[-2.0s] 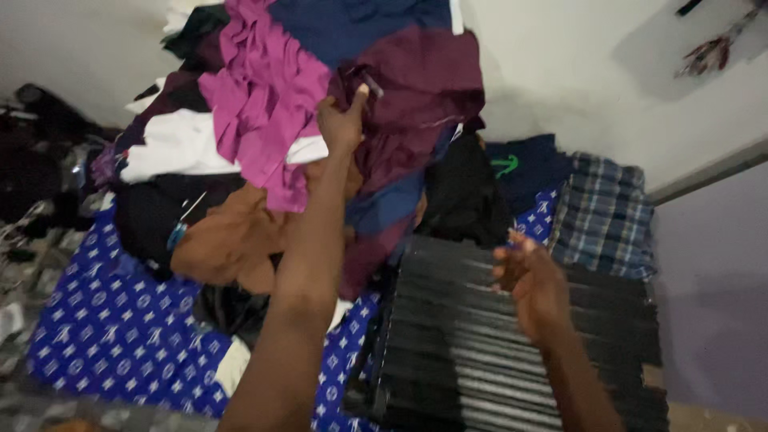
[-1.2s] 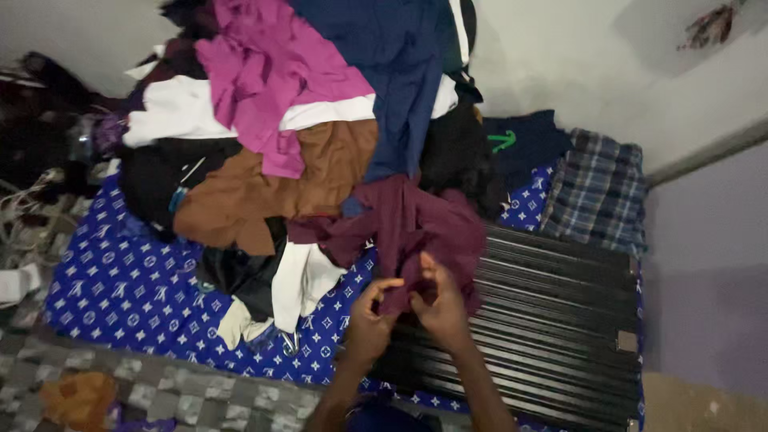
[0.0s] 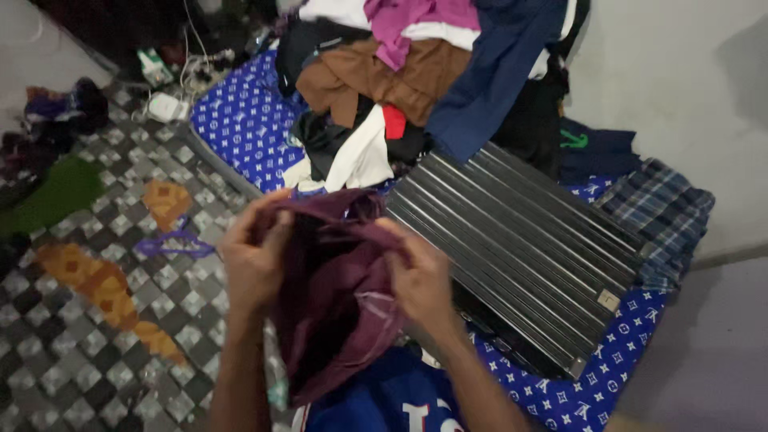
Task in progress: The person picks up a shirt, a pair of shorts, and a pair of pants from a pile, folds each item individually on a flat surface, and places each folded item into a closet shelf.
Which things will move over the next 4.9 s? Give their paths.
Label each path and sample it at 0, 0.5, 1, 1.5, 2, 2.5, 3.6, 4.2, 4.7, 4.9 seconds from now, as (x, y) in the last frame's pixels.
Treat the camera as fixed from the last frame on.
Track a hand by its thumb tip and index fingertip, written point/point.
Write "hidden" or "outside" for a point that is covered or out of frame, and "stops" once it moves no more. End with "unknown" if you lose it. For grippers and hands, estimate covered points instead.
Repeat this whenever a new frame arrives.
maroon pants: (338, 288) (355, 373) outside (485, 403) (449, 418) (434, 423) (415, 368) (448, 382) (549, 395) (553, 379)
left hand: (285, 213)/(284, 193) (284, 318)/(329, 274) outside/(354, 409) outside/(467, 353) (464, 354)/(477, 326) (447, 387)/(462, 369) (367, 295)/(360, 281) (400, 295)/(395, 280) (466, 303)/(473, 282) (473, 305)/(472, 293)
right hand: (387, 250)/(382, 220) (405, 324)/(396, 294) (470, 360)/(460, 323) (562, 328)/(569, 304) (522, 356)/(508, 326) (481, 349)/(495, 326) outside outside outside outside

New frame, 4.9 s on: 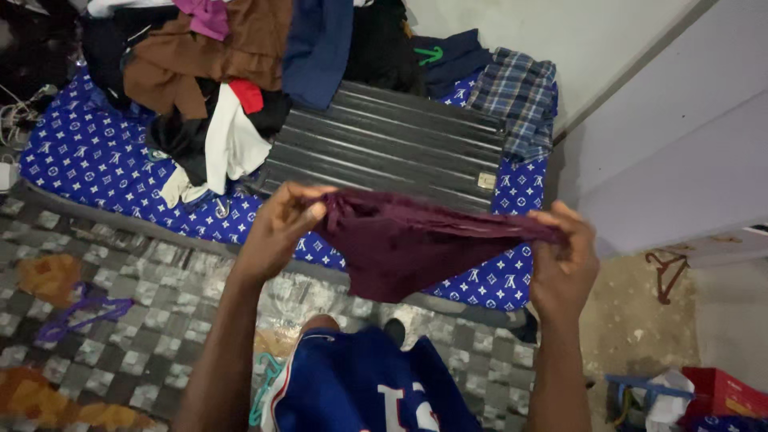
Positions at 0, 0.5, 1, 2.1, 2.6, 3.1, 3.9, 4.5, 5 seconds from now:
maroon pants: (408, 242) (404, 198) (372, 150) (370, 161) (394, 192) (412, 196) (416, 172) (386, 135) (398, 132)
left hand: (320, 210)/(320, 202) (301, 129)/(305, 123) (323, 113)/(331, 123) (328, 193)/(327, 196) (364, 247)/(374, 256) (419, 277)/(437, 288) (368, 164)/(356, 163) (329, 116)/(307, 105) (309, 130)/(313, 138)
right hand: (534, 239)/(542, 221) (554, 177)/(553, 163) (438, 162)/(437, 157) (381, 198)/(385, 202) (417, 257)/(416, 258) (442, 319)/(461, 304) (496, 300)/(496, 289) (537, 228)/(556, 218) (568, 172)/(574, 171)

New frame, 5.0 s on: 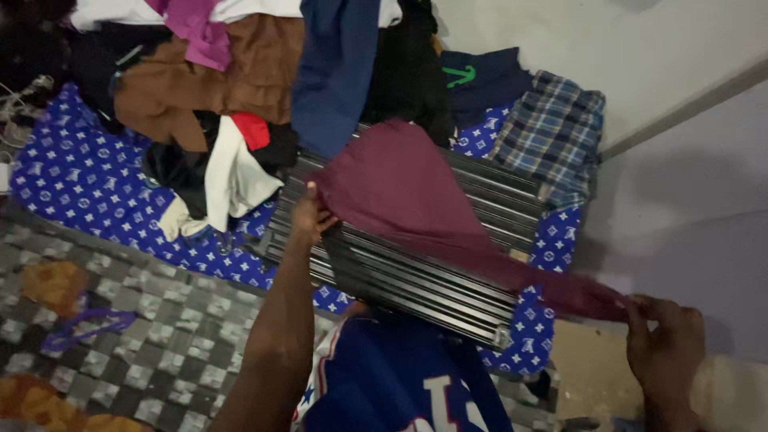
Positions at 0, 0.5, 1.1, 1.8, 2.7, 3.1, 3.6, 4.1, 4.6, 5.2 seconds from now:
maroon pants: (420, 210) (414, 206) (454, 183) (439, 229) (399, 216) (373, 209) (373, 208) (371, 203) (368, 212) (344, 192)
left hand: (316, 186)/(321, 189) (300, 170)/(299, 186) (247, 174)/(232, 174) (378, 237)/(366, 223) (340, 203)/(352, 205) (304, 185)/(298, 174) (299, 190)/(300, 178) (296, 191)/(289, 174) (346, 226)/(339, 194) (343, 178)/(371, 189)
right hand: (627, 304)/(635, 304) (733, 309)/(716, 299) (693, 281)/(683, 274) (596, 307)/(593, 300) (415, 304)/(414, 291) (460, 268)/(458, 260) (450, 239)/(457, 244) (453, 240)/(461, 249) (439, 241)/(460, 245) (383, 188)/(386, 182)

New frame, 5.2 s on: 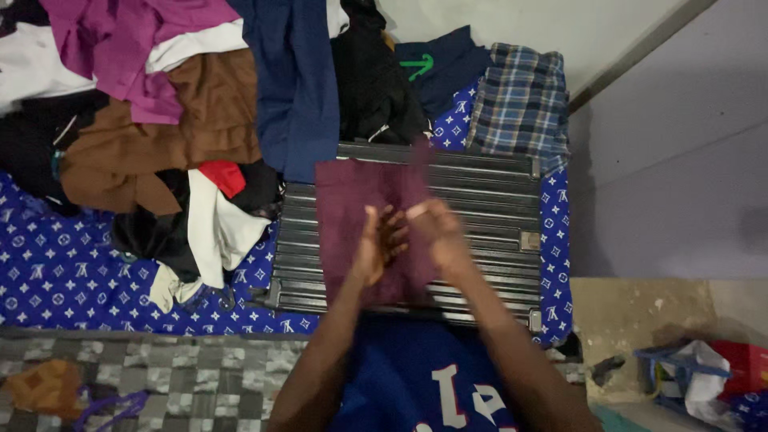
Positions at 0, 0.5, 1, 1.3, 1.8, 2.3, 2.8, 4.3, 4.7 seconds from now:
maroon pants: (372, 228) (367, 230) (368, 230) (370, 227) (364, 224) (391, 238) (531, 322) outside outside
left hand: (366, 214)/(391, 214) (339, 218)/(348, 217) (360, 213)/(338, 188) (411, 230)/(403, 194) (346, 225)/(312, 206) (376, 263)/(369, 254) (480, 329)/(503, 323) outside outside
right hand: (419, 217)/(415, 209) (402, 251)/(410, 229) (403, 273)/(402, 245) (408, 277)/(409, 248) (413, 266)/(431, 243) (432, 270)/(428, 257) (566, 337)/(566, 314) outside outside

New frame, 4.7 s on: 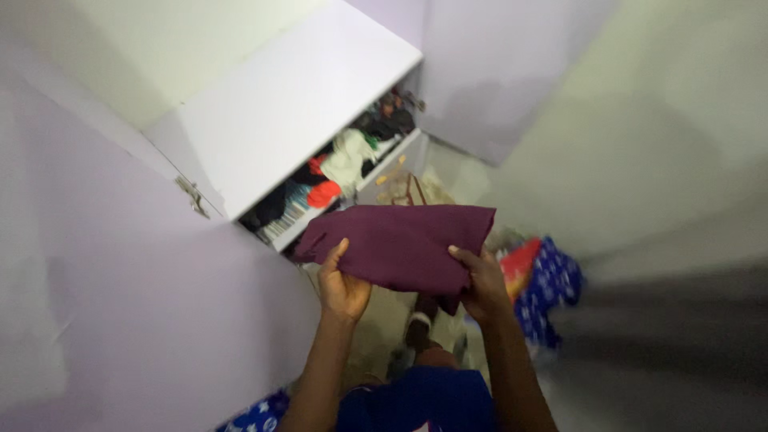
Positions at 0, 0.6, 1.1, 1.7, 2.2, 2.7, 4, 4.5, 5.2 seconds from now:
maroon pants: (402, 248) (331, 100) outside (275, 12) (264, 15) (224, 1) (286, 0) (286, 0) hidden
left hand: (338, 245)/(346, 233) (271, 101)/(284, 95) outside/(208, 7) (290, 57)/(260, 33) (287, 61)/(255, 42) (278, 67)/(258, 52) (80, 230)/(101, 213) outside outside
right hand: (453, 248)/(450, 235) (392, 116)/(391, 114) (321, 27)/(333, 27) (337, 60)/(339, 36) (338, 54)/(338, 25) (318, 66)/(319, 53) (282, 113)/(272, 107) (131, 319)/(121, 336) outside

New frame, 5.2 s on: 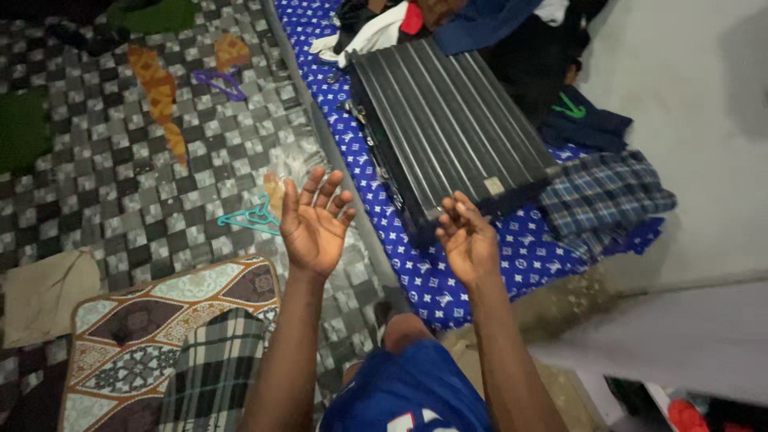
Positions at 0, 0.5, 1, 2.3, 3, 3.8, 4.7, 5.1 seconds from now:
navy blue pants: (486, 22) (486, 22) (486, 22) (449, 4) (415, 67) (413, 107) (404, 94) (405, 95)
left hand: (286, 187)/(321, 172) (305, 33)/(336, 31) outside (373, 55)/(380, 62) (382, 54)/(389, 60) (387, 107)/(379, 113) (421, 90)/(440, 82) (421, 106)/(435, 113)
right hand: (464, 209)/(459, 195) (450, 80)/(449, 72) (449, 29)/(452, 30) (413, 23)/(401, 33) (372, 83)/(377, 94) (413, 123)/(424, 137) (401, 112)/(409, 117) (399, 94)/(397, 103)

